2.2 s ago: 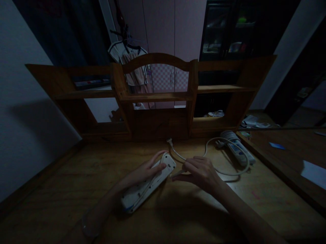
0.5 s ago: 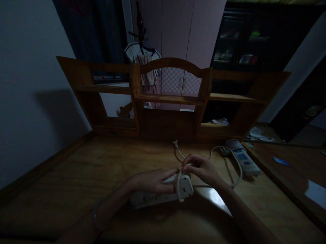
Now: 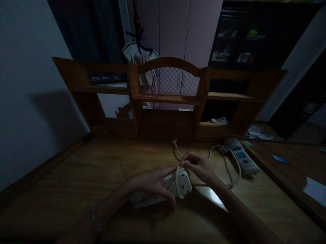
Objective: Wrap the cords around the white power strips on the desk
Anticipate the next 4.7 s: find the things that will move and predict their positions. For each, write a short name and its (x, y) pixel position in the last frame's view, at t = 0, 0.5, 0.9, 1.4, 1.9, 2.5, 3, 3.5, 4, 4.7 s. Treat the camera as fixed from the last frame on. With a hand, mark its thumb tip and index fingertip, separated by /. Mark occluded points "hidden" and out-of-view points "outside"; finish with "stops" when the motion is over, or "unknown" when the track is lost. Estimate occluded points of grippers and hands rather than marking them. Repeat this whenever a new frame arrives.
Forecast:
white power strip with cord: (161, 190) (161, 189) (161, 180) (161, 176) (162, 177) (162, 178) (161, 177) (162, 178) (160, 174) (158, 179)
left hand: (175, 209)/(186, 172) (179, 187)/(184, 172) (171, 160)/(174, 152) (171, 156)/(169, 143) (173, 158)/(171, 146) (172, 157)/(175, 159) (169, 154)/(174, 158) (169, 154)/(176, 162) (169, 151)/(171, 158) (170, 156)/(170, 155)
right hand: (181, 163)/(182, 164) (181, 160)/(181, 164) (184, 160)/(178, 153) (186, 163)/(180, 146) (185, 162)/(178, 149) (184, 160)/(180, 147) (183, 162)/(178, 152) (183, 167)/(176, 164) (185, 167)/(179, 161) (192, 164)/(196, 166)

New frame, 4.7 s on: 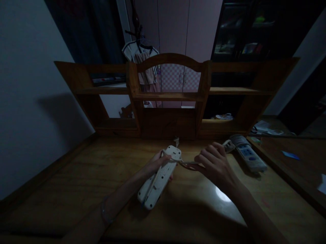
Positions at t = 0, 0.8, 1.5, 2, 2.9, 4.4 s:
white power strip with cord: (159, 178) (168, 211) (167, 195) (167, 193) (168, 190) (163, 176)
left hand: (171, 154)/(172, 153) (176, 215)/(190, 193) (184, 188)/(188, 169) (181, 180)/(174, 147) (182, 177)/(176, 147) (175, 161)/(175, 157)
right hand: (193, 162)/(198, 164) (180, 201)/(188, 177) (182, 157)/(181, 163) (184, 164)/(182, 165) (187, 174)/(187, 175) (183, 167)/(181, 163)

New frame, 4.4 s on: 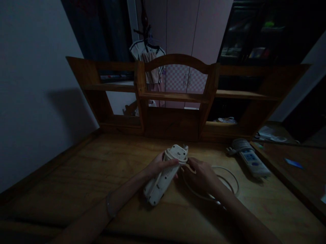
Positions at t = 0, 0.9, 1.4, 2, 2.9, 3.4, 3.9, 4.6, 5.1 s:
white power strip with cord: (166, 175) (169, 176) (171, 174) (173, 173) (171, 172) (172, 172) (165, 163) (166, 159) (165, 162)
left hand: (178, 161)/(179, 156) (179, 156)/(177, 152) (173, 152)/(183, 160) (180, 167)/(181, 155) (180, 171)/(173, 144) (179, 173)/(174, 143) (172, 161)/(166, 135) (170, 159)/(178, 141) (180, 166)/(180, 143)
right hand: (185, 168)/(184, 164) (184, 164)/(185, 155) (187, 162)/(189, 158) (190, 160)/(189, 157) (189, 161)/(188, 158) (189, 160)/(187, 157) (190, 161)/(190, 162) (185, 167)/(184, 169) (188, 168)/(190, 170)

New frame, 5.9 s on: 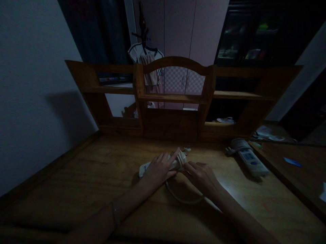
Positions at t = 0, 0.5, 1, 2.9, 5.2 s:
white power strip with cord: (162, 165) (163, 163) (159, 159) (137, 208) hidden
left hand: (175, 172)/(178, 150) (177, 169)/(173, 153) (173, 162)/(167, 149) outside/(130, 187) unknown
right hand: (184, 171)/(184, 170) (184, 169)/(186, 169) (185, 170)/(184, 157) (179, 158)/(176, 161) unknown

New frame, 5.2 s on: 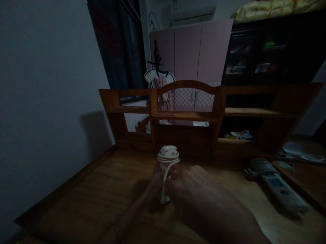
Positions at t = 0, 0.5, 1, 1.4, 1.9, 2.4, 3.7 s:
white power strip with cord: hidden (176, 175) (188, 193) (184, 189) (169, 169) (166, 169) (170, 174)

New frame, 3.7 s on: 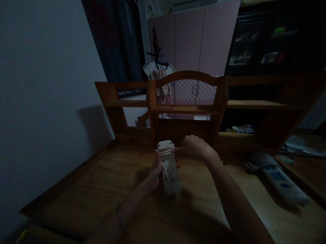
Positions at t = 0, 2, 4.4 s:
white power strip with cord: (169, 168) (163, 161) (169, 171)
left hand: (160, 151)/(173, 156) (159, 149)/(169, 154) (178, 171)/(176, 165)
right hand: (173, 149)/(186, 149) (172, 144)/(182, 147) (173, 169)/(167, 168)

